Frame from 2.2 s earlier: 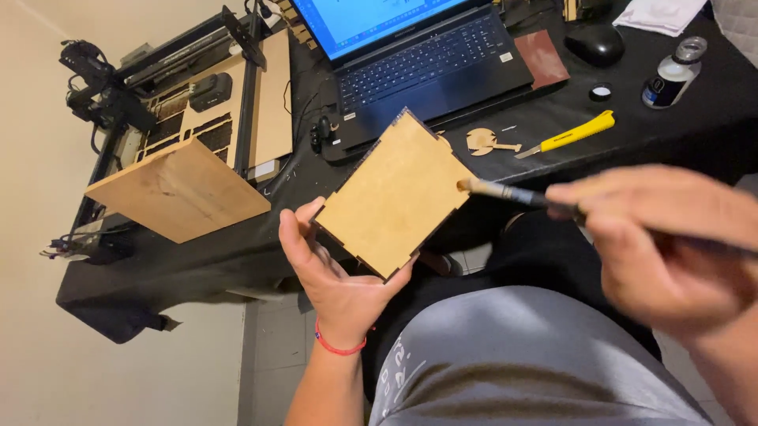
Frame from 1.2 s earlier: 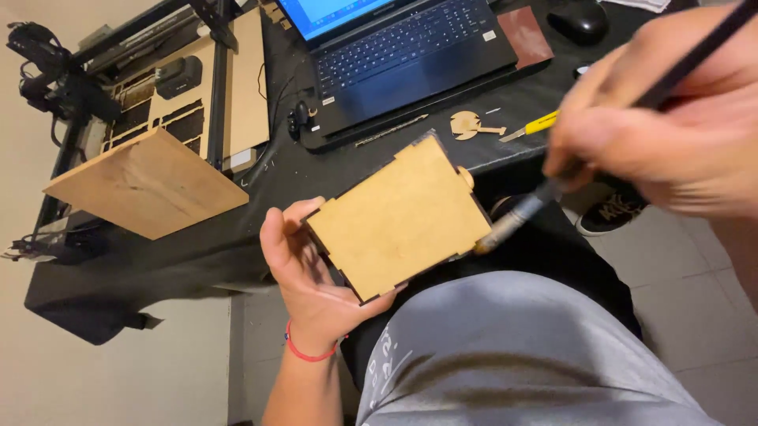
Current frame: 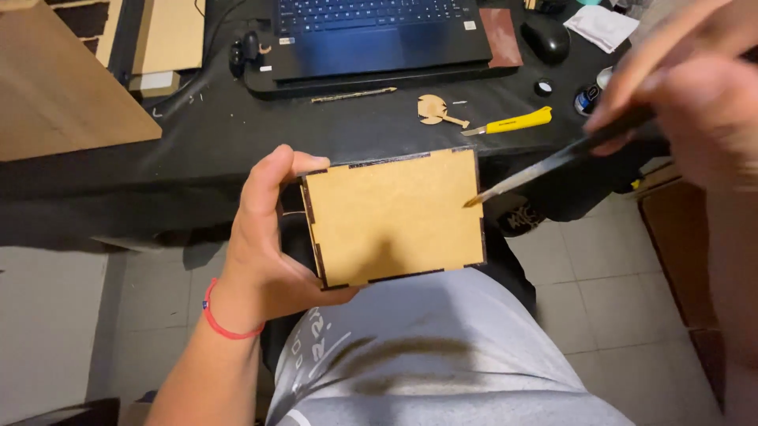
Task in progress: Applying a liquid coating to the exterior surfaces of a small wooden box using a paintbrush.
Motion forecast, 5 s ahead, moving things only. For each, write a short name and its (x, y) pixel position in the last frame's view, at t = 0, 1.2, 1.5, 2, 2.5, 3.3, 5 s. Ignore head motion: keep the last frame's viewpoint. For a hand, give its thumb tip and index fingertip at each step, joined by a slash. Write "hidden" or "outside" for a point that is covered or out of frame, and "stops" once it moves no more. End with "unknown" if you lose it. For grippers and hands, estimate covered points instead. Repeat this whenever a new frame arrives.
small wooden box: (393, 218) (394, 231) (390, 224) (397, 222) (400, 224) (403, 233) (404, 233)
black-handled paintbrush: (598, 140) (620, 102) (631, 193) (585, 208) (568, 187) (592, 237) hidden
left hand: (368, 275)/(284, 153) (360, 290)/(291, 165) (360, 282)/(290, 158) (364, 280)/(309, 156) (367, 278)/(309, 157) (365, 284)/(320, 180) (372, 280)/(280, 194)
right hand: (671, 75)/(634, 99) (680, 54)/(649, 59) (702, 125)/(655, 127) (618, 189)/(578, 198) (594, 157)/(574, 154) (669, 197)/(619, 192) unknown

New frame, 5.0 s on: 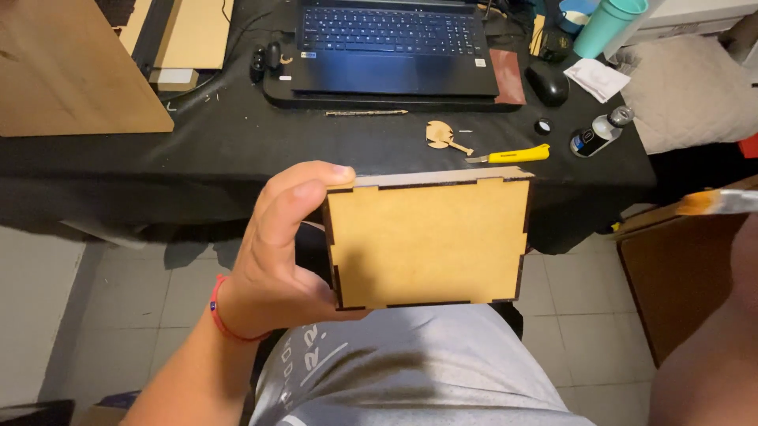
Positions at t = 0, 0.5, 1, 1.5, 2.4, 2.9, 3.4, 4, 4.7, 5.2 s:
small wooden box: (426, 240) (427, 246) (432, 258) (428, 251) (420, 238) (421, 248) (423, 246) (429, 241) (421, 235) (420, 228)
black-handled paintbrush: hidden hidden (676, 265) (671, 277) (626, 307) (630, 277) (607, 319) (600, 287) (652, 253) (639, 244)
left hand: (385, 285)/(318, 189) (384, 286)/(319, 237) (388, 308)/(314, 194) (382, 305)/(342, 182) (382, 294)/(341, 177) (384, 294)/(340, 184) (383, 298)/(338, 184) (391, 283)/(339, 192) (390, 280)/(329, 176) (387, 282)/(329, 160)

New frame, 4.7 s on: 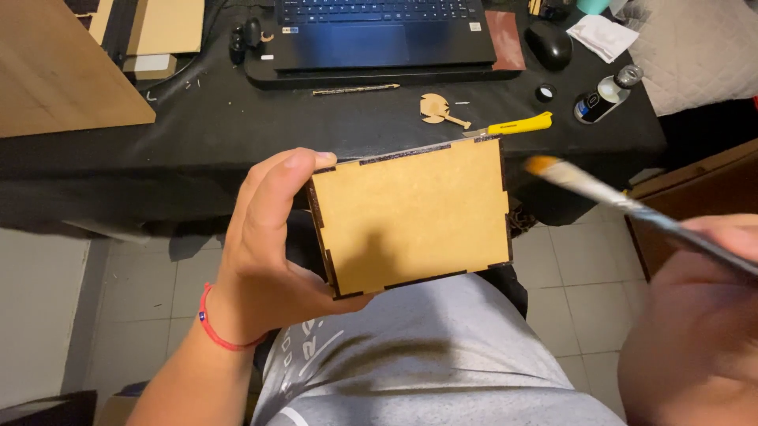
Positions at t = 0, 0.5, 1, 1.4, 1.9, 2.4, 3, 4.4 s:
black-handled paintbrush: (663, 222) (649, 214) (614, 231) (619, 204) (642, 172) (632, 180) (620, 189) (573, 258)
left hand: (382, 266)/(304, 160) (379, 268)/(303, 142) (380, 265)/(308, 156) (380, 269)/(309, 159) (384, 266)/(315, 161) (379, 261)/(306, 156) (377, 259)/(305, 154) (385, 253)/(327, 170)
right hand: (745, 267)/(713, 275) (738, 247)/(690, 219) (723, 216)/(680, 209) (734, 189)/(695, 184) (736, 146)/(703, 150) unknown

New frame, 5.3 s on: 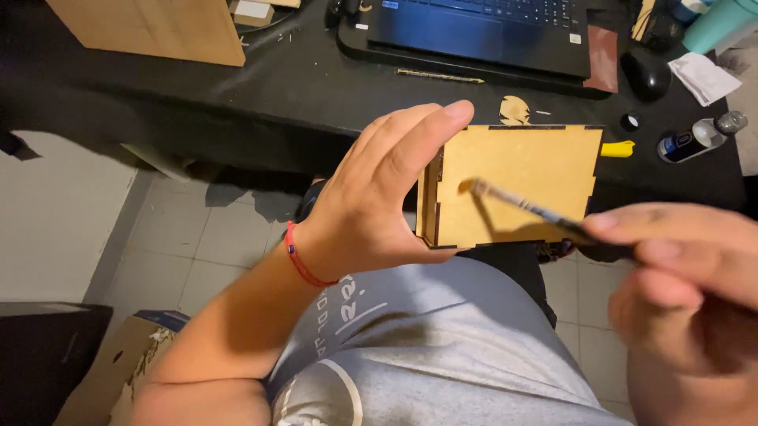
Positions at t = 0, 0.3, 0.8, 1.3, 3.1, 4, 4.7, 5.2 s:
small wooden box: (514, 187) (488, 178) (476, 189) (495, 200) (479, 165) (343, 78) stops
black-handled paintbrush: (604, 240) (570, 290) (578, 277) (615, 241) (695, 240) (681, 205) outside hidden
left hand: (471, 243)/(460, 117) (460, 211)/(479, 124) (445, 177)/(499, 134) (455, 268)/(484, 141) (454, 222)/(410, 69) (334, 105)/(306, 15) (473, 116)/(491, 119) (522, 126)/(487, 138)
right hand: (657, 285)/(654, 258) (659, 340)/(629, 304) (686, 340)/(669, 288) (746, 299)/(714, 254) (700, 279)/(652, 252) (708, 243)/(689, 217) outside unknown

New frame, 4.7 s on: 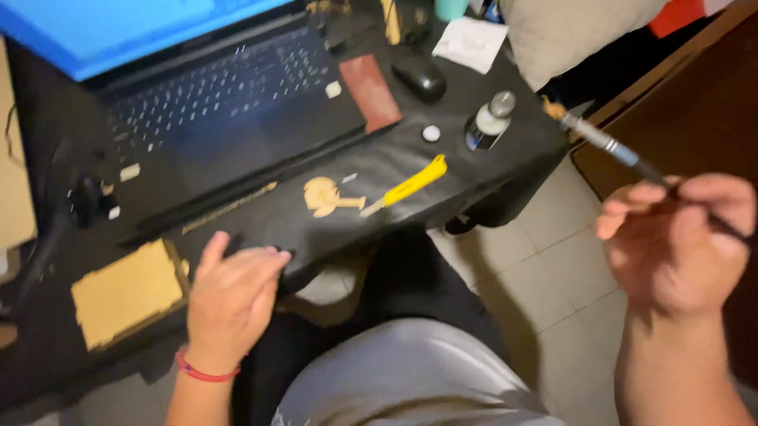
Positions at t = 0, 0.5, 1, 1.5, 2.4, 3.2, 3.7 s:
black-handled paintbrush: (649, 173) hidden hidden hidden hidden hidden outside
small bottle with a dark label: (489, 122) (489, 122) (489, 122) (491, 121) (516, 178) (498, 252) hidden
black bottle cap: (431, 134) (431, 134) (431, 134) hidden hidden hidden (486, 255)
left hand: (267, 268)/(285, 259) (320, 243)/(304, 260) (382, 175)/(380, 157) (437, 135)/(435, 122) (533, 161)/(482, 151) (649, 232)/(637, 220) (616, 338)/(564, 328)

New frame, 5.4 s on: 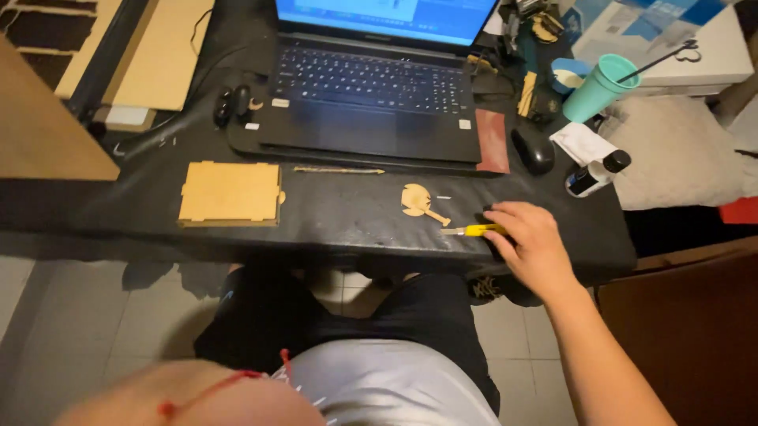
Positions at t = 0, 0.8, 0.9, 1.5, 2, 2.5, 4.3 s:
yellow utility knife: (483, 230) (515, 218) stops
flat rounded wooden cutout with a stem: (418, 201) (418, 201) (417, 201) (413, 196) (413, 195) (414, 194) (387, 72)
left hand: (371, 395)/(381, 378) (409, 218)/(408, 190) (408, 218)/(408, 188) (406, 215)/(406, 185) (405, 212)/(405, 189) (405, 212)/(406, 189) (310, 281)/(338, 270)
right hand: (488, 231)/(490, 216) (445, 223)/(438, 211) (444, 222)/(437, 212) (427, 208)/(419, 204) (431, 224)/(420, 208) (430, 225)/(422, 209) (539, 98)/(521, 135)

